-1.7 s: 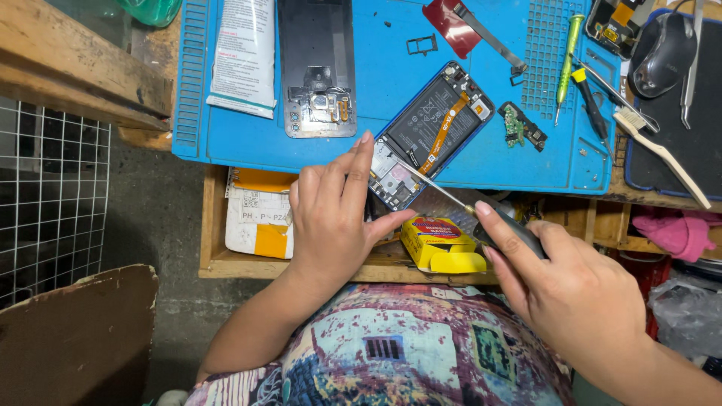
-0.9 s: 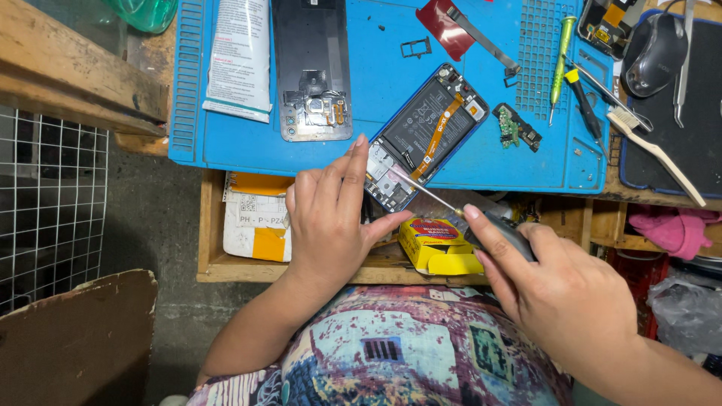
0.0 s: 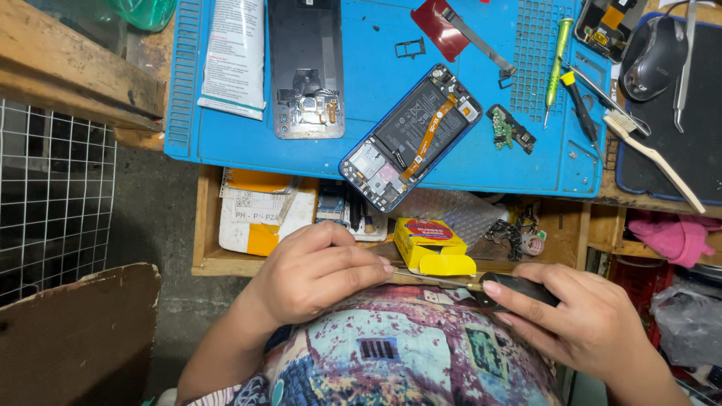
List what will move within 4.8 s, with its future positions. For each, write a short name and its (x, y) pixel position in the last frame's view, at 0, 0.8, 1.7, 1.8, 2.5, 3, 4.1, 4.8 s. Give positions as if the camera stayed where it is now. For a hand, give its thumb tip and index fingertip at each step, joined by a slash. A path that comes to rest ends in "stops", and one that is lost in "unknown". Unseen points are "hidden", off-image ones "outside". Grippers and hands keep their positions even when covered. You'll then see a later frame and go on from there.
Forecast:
blue smartphone with open back: (411, 138) (411, 138) (411, 138) (413, 126) (414, 112) (414, 116) (440, 184) (447, 132)
black rotary tool with metal rod: (523, 293) (528, 302) outside outside outside outside outside outside
left hand: (366, 286)/(382, 265) (384, 272)/(383, 259) (359, 228)/(355, 212) (372, 209)/(395, 174) (419, 177)/(395, 82) (407, 176)/(407, 72) (426, 234)/(443, 103) (433, 152)/(448, 130)
right hand: (507, 318)/(491, 284) (503, 321)/(496, 288) (698, 240)/outside outside outside outside (497, 197)/(486, 178) (615, 126)/(657, 82)

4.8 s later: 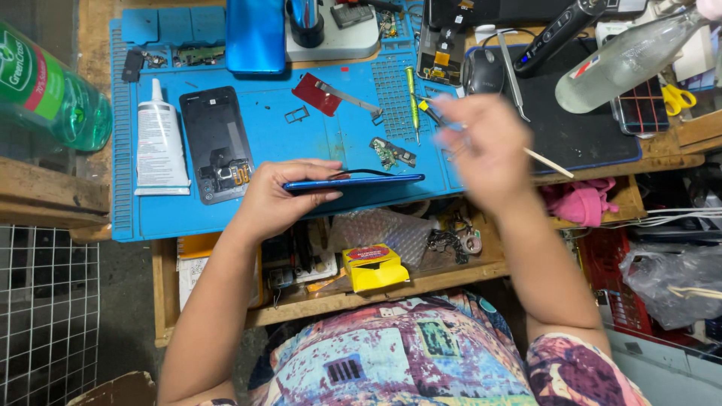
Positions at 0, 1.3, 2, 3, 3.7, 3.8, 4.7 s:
blue smartphone with open back: (353, 180) (369, 186) (366, 182) (363, 184) (363, 193) stops
yellow rubber band box: (373, 266) (374, 273) (347, 241) (357, 234) stops
bubble wrap pouch: (386, 231) (386, 231) (386, 231) (456, 235) (425, 251) (423, 252) (414, 252)
left hand: (332, 197)/(337, 178) (338, 200)/(345, 179) (341, 198)/(347, 177) (340, 199)/(346, 179) (342, 208)/(348, 190) (342, 210)/(348, 193) (326, 215)/(349, 197)
right hand: (439, 140)/(443, 106) (399, 298)/(378, 257) (376, 264)/(362, 241) (491, 220)/(489, 209) (450, 231)/(452, 224) (445, 238)/(444, 230) (447, 236)/(450, 233)

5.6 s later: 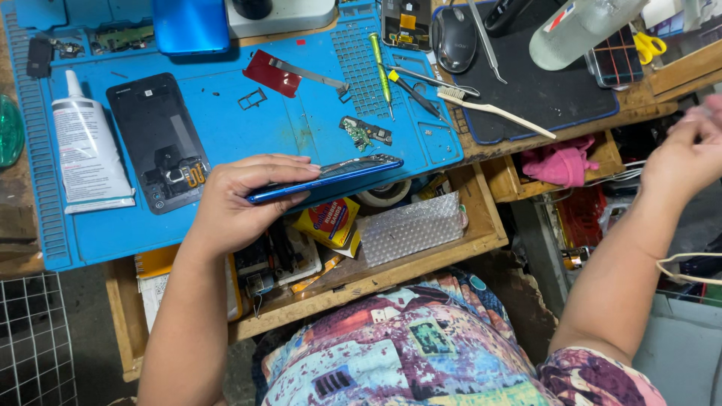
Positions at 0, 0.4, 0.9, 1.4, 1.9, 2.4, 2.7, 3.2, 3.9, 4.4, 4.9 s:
bubble wrap pouch: (411, 228) (411, 228) (408, 236) (435, 223) (423, 207) (396, 233) (374, 244) stops
roll of white tape: (381, 189) (381, 189) (381, 189) (381, 189) (381, 189) (381, 189) (375, 197) (349, 208) stops
right hand: (686, 119)/(688, 109) (550, 172)/(554, 162) (450, 230)/(437, 216) (508, 217)/(485, 206) (493, 199)/(486, 190) (430, 219)/(421, 196) (397, 213)/(401, 186) (381, 241)/(371, 201) (389, 148)/(382, 129) (374, 158)/(369, 139) (370, 160)/(366, 139)

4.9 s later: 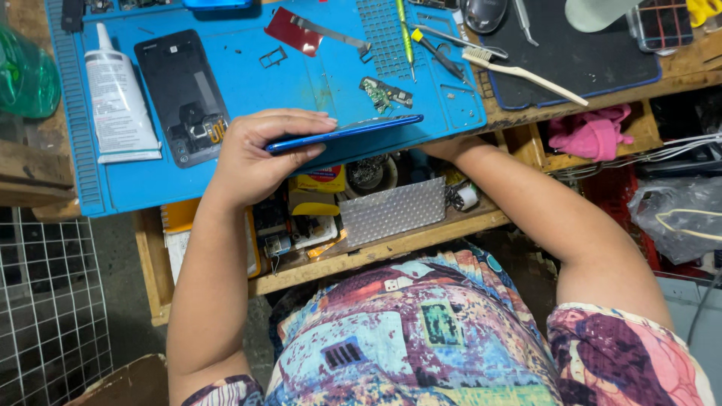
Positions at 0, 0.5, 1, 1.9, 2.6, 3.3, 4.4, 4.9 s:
blue smartphone with open back: (344, 134) (338, 134) (342, 134) (336, 122) (336, 125) (326, 122) stops
thin white plastic pry pick: hidden hidden (467, 155) (440, 117) (436, 93) (393, 98) (392, 77) (400, 66)
left hand: (317, 151)/(327, 130) (312, 152)/(323, 127) (316, 152)/(328, 126) (313, 143)/(322, 117) (311, 145)/(322, 119) (309, 137)/(319, 111) (304, 125)/(314, 110) (306, 126)/(313, 111)
right hand: (392, 126)/(390, 104) (436, 166)/(428, 153) (470, 147)/(463, 121) (449, 117)/(440, 115) (438, 99)/(438, 89) (408, 98)/(396, 88) (402, 78)/(394, 69) (407, 69)/(402, 59)

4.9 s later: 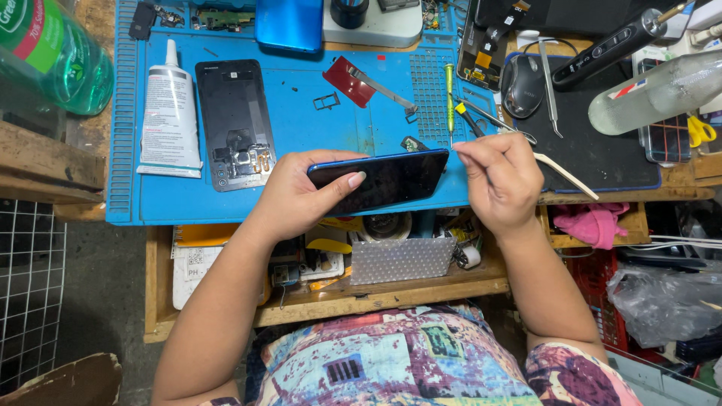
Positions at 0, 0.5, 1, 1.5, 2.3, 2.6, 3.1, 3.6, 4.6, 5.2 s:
blue smartphone with open back: (378, 182) (377, 181) (375, 181) (374, 180) (374, 182) (368, 185) (354, 192) (353, 189) (361, 191) (362, 189)
thin white plastic pry pick: (456, 148) (449, 151) (439, 146) (428, 149) (415, 142) (393, 146) hidden hidden hidden (324, 169)
right hand: (460, 150)/(460, 144) (455, 153)/(455, 146) (445, 154)/(443, 145) (433, 155)/(432, 148) (436, 151)/(419, 140) (416, 156)/(394, 143) (345, 174)/(320, 161) (334, 172)/(308, 161) (343, 174)/(315, 163) (342, 170)/(322, 161)

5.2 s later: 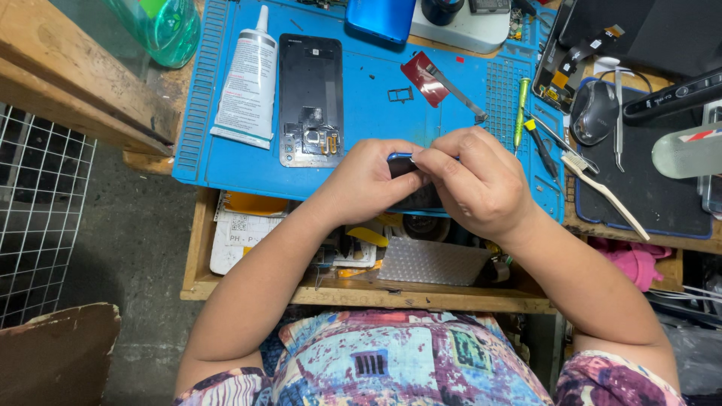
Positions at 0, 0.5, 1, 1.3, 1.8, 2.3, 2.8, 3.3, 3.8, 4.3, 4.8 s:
blue smartphone with open back: (434, 186) (438, 186) (442, 183) (446, 183) (450, 181) (450, 180) (445, 183) stops
thin white plastic pry pick: (414, 159) (413, 156) (472, 153) (505, 151) (538, 173) (542, 175) (486, 168) (463, 156) stops
right hand: (428, 164)/(419, 151) (427, 163)/(418, 150) (441, 155)/(437, 141) (513, 154)/(511, 139) (537, 178)/(536, 140) (545, 179)/(565, 148) (496, 173)/(502, 157) (476, 165)/(472, 154) (477, 163)/(471, 153) stops

